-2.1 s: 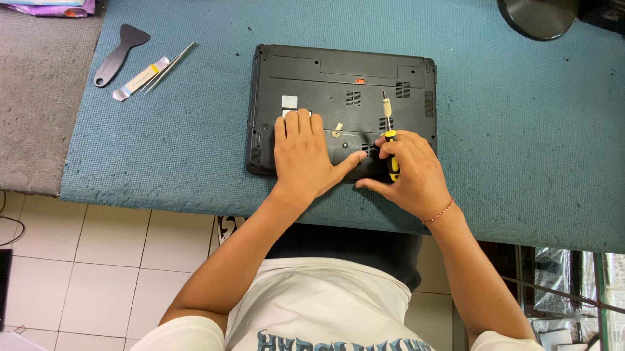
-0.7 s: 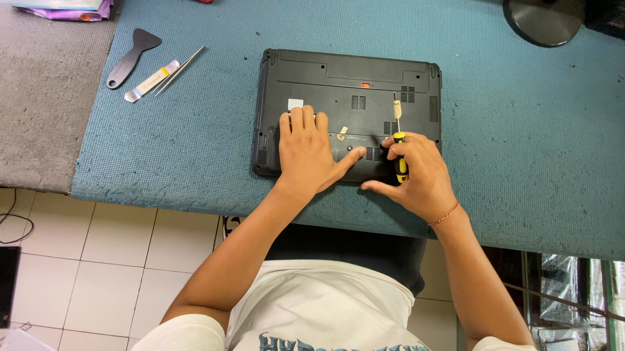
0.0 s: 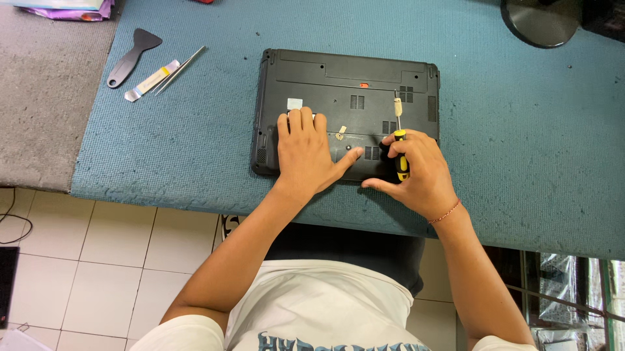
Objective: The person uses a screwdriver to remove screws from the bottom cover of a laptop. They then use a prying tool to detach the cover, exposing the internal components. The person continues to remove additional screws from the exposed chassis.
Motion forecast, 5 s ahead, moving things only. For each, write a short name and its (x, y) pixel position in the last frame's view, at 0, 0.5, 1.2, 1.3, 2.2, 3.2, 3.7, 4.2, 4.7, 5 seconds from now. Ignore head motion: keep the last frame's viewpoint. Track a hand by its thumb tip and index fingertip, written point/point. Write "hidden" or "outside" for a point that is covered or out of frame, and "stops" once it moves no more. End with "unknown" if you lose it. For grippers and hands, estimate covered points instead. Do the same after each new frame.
yellow and black screwdriver: (400, 136) (400, 134) (397, 125) (396, 120) (464, 70) (350, 70) (264, 9) (230, 14) (229, 18) (227, 19)
black plastic prying spatula: (132, 57) (132, 57) (132, 57) (132, 57) (132, 57) (132, 57) (132, 57) (132, 57) (132, 57) (119, 77)
left hand: (361, 151)/(320, 134) (364, 157)/(324, 141) (359, 150)/(322, 133) (361, 156)/(326, 140) (319, 79)/(303, 88) (314, 40)/(299, 53) outside/(214, 16) (186, 12)/(185, 26) (155, 29)/(136, 16) (161, 40)/(130, 22)
right hand: (366, 180)/(392, 158) (365, 181)/(392, 156) (364, 160)/(384, 147) (363, 156)/(383, 142) (463, 95)/(455, 88) (363, 73)/(367, 63) (279, 14)/outside (247, 10)/outside (257, 12)/(243, 3) (244, 19)/(233, 4)

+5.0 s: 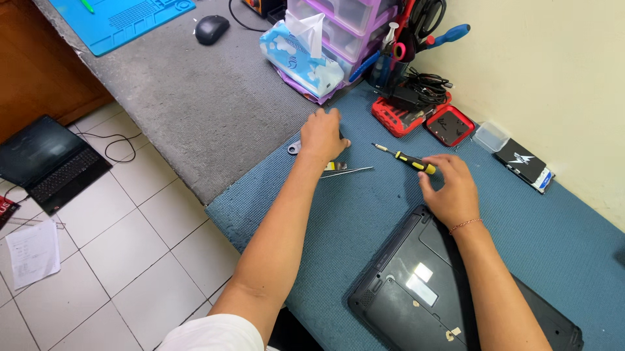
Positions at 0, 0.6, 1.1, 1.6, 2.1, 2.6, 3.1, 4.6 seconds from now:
black plastic prying spatula: (298, 147) (393, 122) (466, 171) (491, 266) (489, 326) (459, 321) (454, 318) (420, 294)
left hand: (346, 144)/(336, 121) (396, 109)/(393, 101) (439, 163)/(439, 154) (474, 259)/(474, 245) (496, 264)/(489, 273) (493, 274)/(484, 278) (486, 291)/(476, 292) (424, 289)/(407, 280)
right hand: (423, 174)/(424, 162) (419, 171)/(425, 155) (483, 171)/(485, 175) (494, 273)/(507, 262) (493, 315)/(503, 318) (461, 318)/(476, 321) (437, 311)/(464, 319) (425, 292)/(429, 295)

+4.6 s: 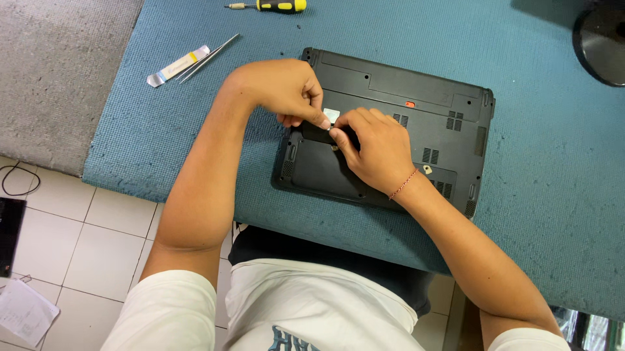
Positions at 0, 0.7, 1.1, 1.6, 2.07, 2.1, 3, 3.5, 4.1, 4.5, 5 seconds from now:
black plastic prying spatula: (334, 136) (337, 132) (344, 131) (419, 132) (456, 131) (461, 129) (514, 105) (545, 91) (610, 71) (591, 72) (604, 52)
black laptop access cover panel: (359, 181) (359, 181) (359, 181) (369, 177) (375, 175) (375, 173) (397, 113) (395, 84) (471, 25) (504, 12) (494, 17)
left hand: (325, 126)/(307, 127) (327, 121)/(319, 127) (311, 150)/(339, 122) (316, 159)/(370, 115) (315, 154)/(364, 123) (315, 153)/(363, 122) (316, 90)/(352, 80) (329, 45)/(326, 66) (323, 4)/outside (311, 2)/outside (309, 18)/(308, 26)
right hand: (333, 130)/(340, 131) (325, 131)/(347, 131) (331, 128)/(355, 126) (390, 172)/(419, 128) (439, 174)/(471, 158) (441, 171)/(478, 155) (470, 139)/(505, 126) (489, 102)/(534, 98) (550, 64)/(577, 82) (544, 58)/(564, 70) (549, 48)/(571, 58)

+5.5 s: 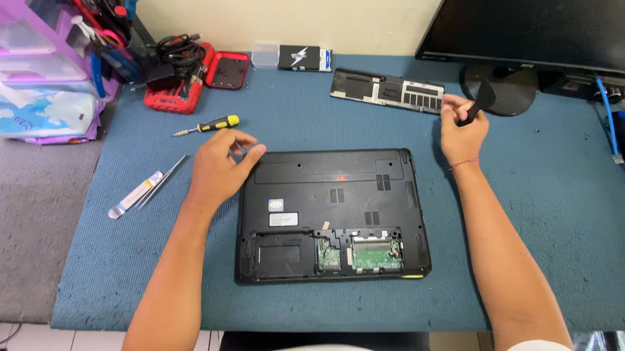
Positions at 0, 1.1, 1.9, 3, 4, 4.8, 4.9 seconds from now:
black plastic prying spatula: (476, 107) (455, 155) (448, 174) (454, 173) (353, 179) (201, 177) (181, 177)
black laptop: (332, 212) (332, 203) (326, 205) (330, 184) (338, 173) stops
left hand: (261, 147)/(253, 144) (255, 151)/(247, 130) (230, 170)/(225, 151) (220, 156)/(222, 131) (298, 186)/(298, 160) unknown
right hand: (446, 107)/(459, 121) (414, 172)/(447, 174) (417, 176)/(441, 183) (425, 162)/(447, 179) (368, 189)/(367, 170) (359, 188)/(359, 184) (331, 194)/(326, 189)

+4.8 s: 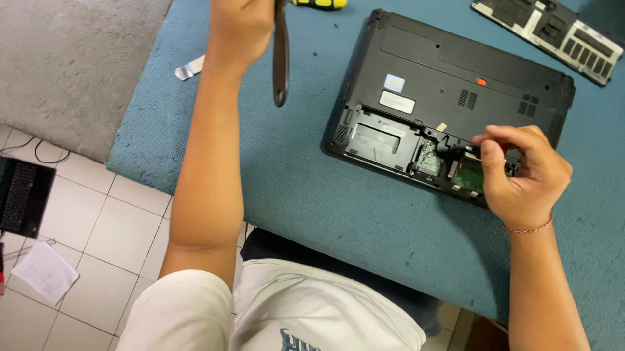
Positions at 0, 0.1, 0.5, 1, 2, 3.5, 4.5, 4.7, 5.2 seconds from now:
yellow and black screwdriver: (305, 3) (305, 3) (305, 3) outside (457, 110) outside outside outside outside
black plastic prying spatula: (315, 55) (287, 45) (272, 108) (298, 139) stops
black laptop: (451, 111) (451, 111) (451, 111) (451, 111) (451, 111) (467, 95) (481, 104) (478, 110) (476, 105)
right hand: (490, 136)/(491, 132) (451, 131)/(448, 124) (343, 2)/outside outside (453, 127)/(473, 105) outside outside outside outside

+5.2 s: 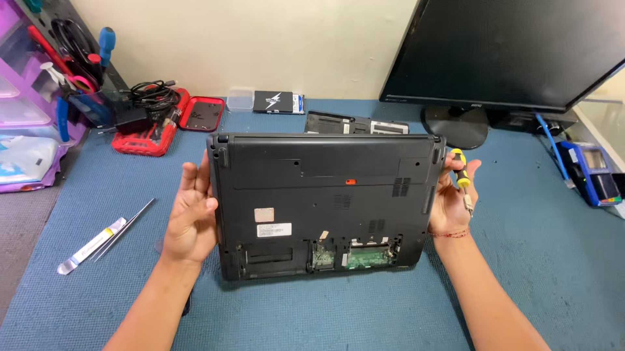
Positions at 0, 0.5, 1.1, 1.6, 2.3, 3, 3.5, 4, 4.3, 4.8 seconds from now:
yellow and black screwdriver: (463, 181) (442, 186) (438, 185) (411, 179) (399, 186) (413, 169) (381, 154) (376, 159) (375, 164) (341, 161)
black laptop: (326, 203) (309, 202) (303, 202) (304, 205) (311, 231) stops
left hand: (214, 204)/(190, 168) (198, 194)/(176, 160) (194, 193)/(177, 159) (206, 191)/(192, 159) (228, 192)/(212, 180) (223, 197)/(214, 182) (226, 196)/(222, 184) (226, 195)/(222, 181) (225, 195)/(221, 181) (223, 197)/(224, 185)
right hand: (477, 162)/(461, 160) (460, 168)/(439, 162) (457, 168)/(435, 163) (437, 167)/(415, 162) (416, 163)/(401, 168) (431, 146)/(420, 148) (380, 146)/(382, 138) (369, 158)/(381, 148) (364, 175)/(385, 159) (335, 167)/(346, 148)

